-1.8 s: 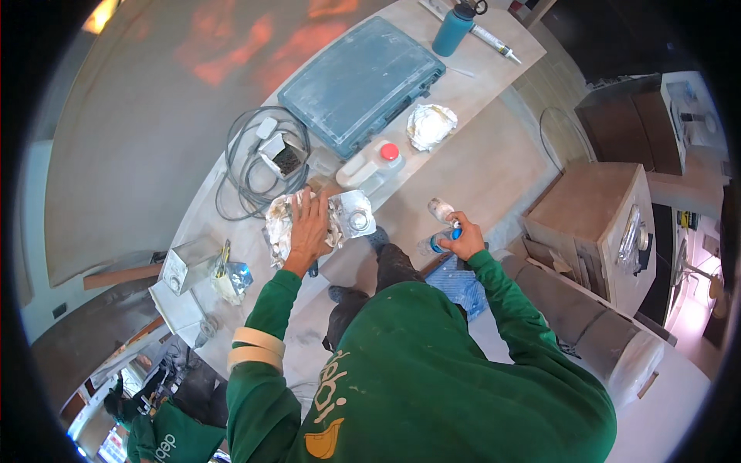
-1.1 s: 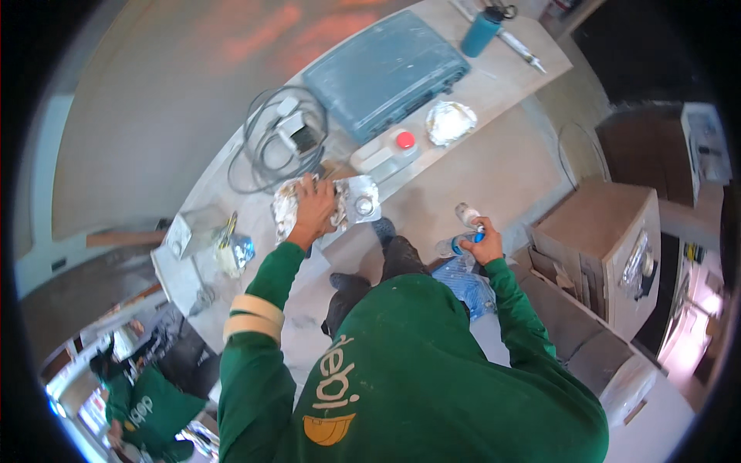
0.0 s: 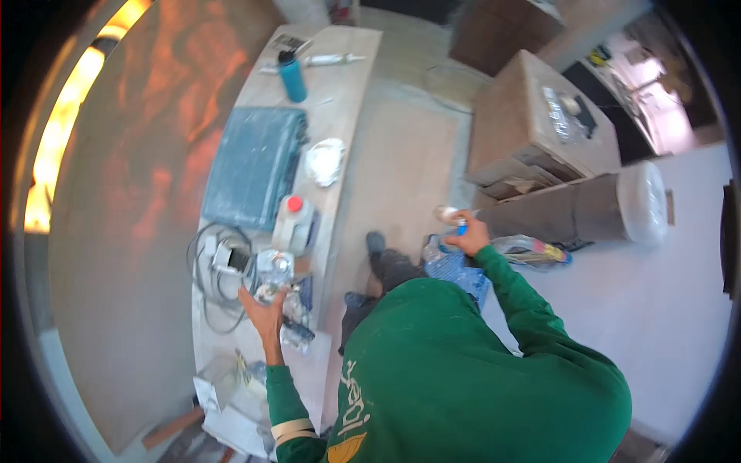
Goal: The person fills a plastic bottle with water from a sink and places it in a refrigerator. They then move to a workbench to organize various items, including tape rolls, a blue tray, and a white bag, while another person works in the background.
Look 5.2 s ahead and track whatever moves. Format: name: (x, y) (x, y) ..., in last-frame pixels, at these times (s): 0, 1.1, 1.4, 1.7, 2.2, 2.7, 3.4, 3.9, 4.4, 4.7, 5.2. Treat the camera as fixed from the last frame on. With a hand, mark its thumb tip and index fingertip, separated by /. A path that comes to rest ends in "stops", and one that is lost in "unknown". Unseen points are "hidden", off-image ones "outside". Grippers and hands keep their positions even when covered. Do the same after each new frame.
clear plastic bottle with blue cap: (447, 240) (487, 191) (492, 193) (492, 176) (497, 191) (531, 141) (550, 98) (543, 95) (547, 103) (553, 108) (563, 112)
small bottle with white cap: (448, 215) (493, 157) (504, 164) (506, 149) (532, 140) (556, 131) (570, 100) (562, 96) (566, 107) (564, 120) (562, 98)
crumpled white rag: (325, 162) (308, 174) (316, 169) (350, 108) (481, 104) (505, 92) (559, 116) stops
left hand: (281, 291)/(244, 285) (316, 178)/(309, 177) (320, 166)/(318, 170) (354, 103)/(353, 103) (478, 86)/(477, 89) (516, 78)/(514, 82) (566, 71)/(573, 83) (593, 41)/(596, 44) (558, 110)/(568, 123) (555, 122)/(561, 131) (555, 103)/(561, 107)
right hand: (446, 240)/(454, 218) (488, 193)/(499, 184) (488, 192)/(503, 190) (489, 177)/(505, 176) (498, 189)/(513, 189) (535, 147)/(551, 155) (553, 101)/(565, 113) (547, 100)/(559, 111) (547, 101)/(563, 117) (554, 108)/(570, 127) (560, 105)/(568, 120)

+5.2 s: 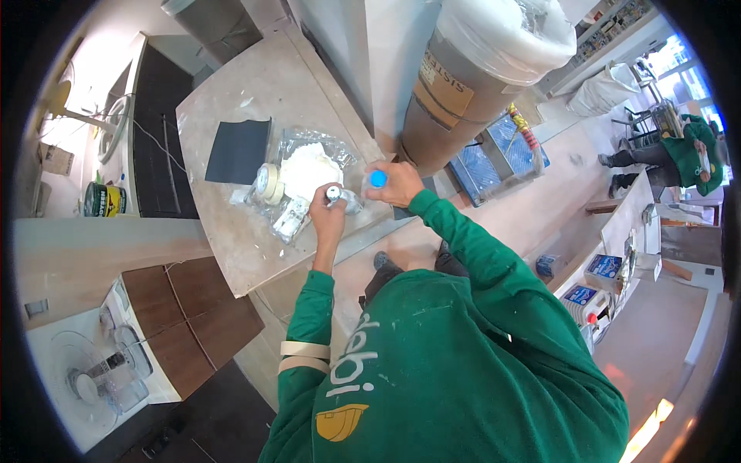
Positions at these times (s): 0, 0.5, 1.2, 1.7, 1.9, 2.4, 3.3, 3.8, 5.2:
clear plastic bottle with blue cap: (374, 185) (366, 186) (415, 211) (385, 191) (458, 198) hidden hidden hidden (460, 190)
small bottle with white cap: (339, 197) (345, 202) (385, 242) (385, 242) hidden hidden hidden hidden hidden
small black sandpaper sheet: (412, 203) (406, 218) (493, 277) (577, 328) (580, 323) (577, 305) (585, 279) (584, 277) (574, 283)
metal can with blue label: hidden hidden (612, 283) (612, 283) (612, 283) (612, 283) (608, 289) (605, 291) (600, 294)
left hand: (344, 200)/(341, 187) (344, 190)/(341, 180) (379, 188)/(368, 192) (378, 170)/(358, 179) (469, 188)/(446, 188) (518, 190)/(502, 191) (512, 194)/(497, 195) (508, 201)/(493, 202) (511, 225)/(503, 228)
right hand: (369, 196)/(374, 168) (367, 204)/(372, 178) (488, 247)/(495, 235) (593, 315)/(591, 320) (596, 309)/(596, 315) (601, 287)/(596, 291) (613, 284)/(605, 288) (612, 279)/(603, 281) (593, 280)/(591, 282)

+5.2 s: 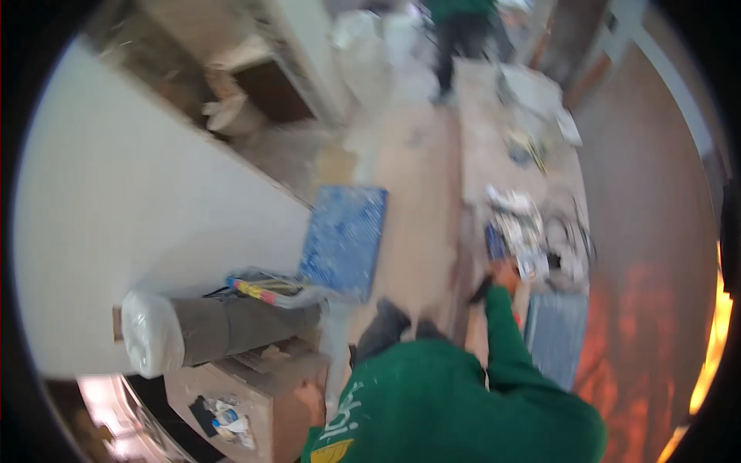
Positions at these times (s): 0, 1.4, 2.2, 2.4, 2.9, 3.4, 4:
small bottle with white cap: hidden (356, 252) (354, 225) (350, 209) (327, 174) (317, 155) hidden
small black sandpaper sheet: (480, 289) (360, 235) (357, 211) (353, 197) (340, 162) (323, 146) hidden
metal can with blue label: (523, 260) (519, 282) (514, 283) (512, 284) (504, 246) (464, 118) (424, 44)
stained crumpled rags with scraper: (514, 220) (513, 221) (514, 220) (510, 217) (474, 167) (407, 74) (377, 19)
left hand: (315, 369)/(315, 373) (352, 228)/(344, 238) (347, 202)/(342, 209) (346, 188)/(340, 194) (334, 156)/(330, 162) (314, 145)/(311, 149) (326, 173)/(325, 175)
right hand: (500, 261)/(503, 261) (491, 254)/(502, 254) (497, 253)/(505, 255) (494, 254)/(501, 256) (468, 219)/(474, 221) (423, 118)/(426, 123) (393, 50)/(396, 56)

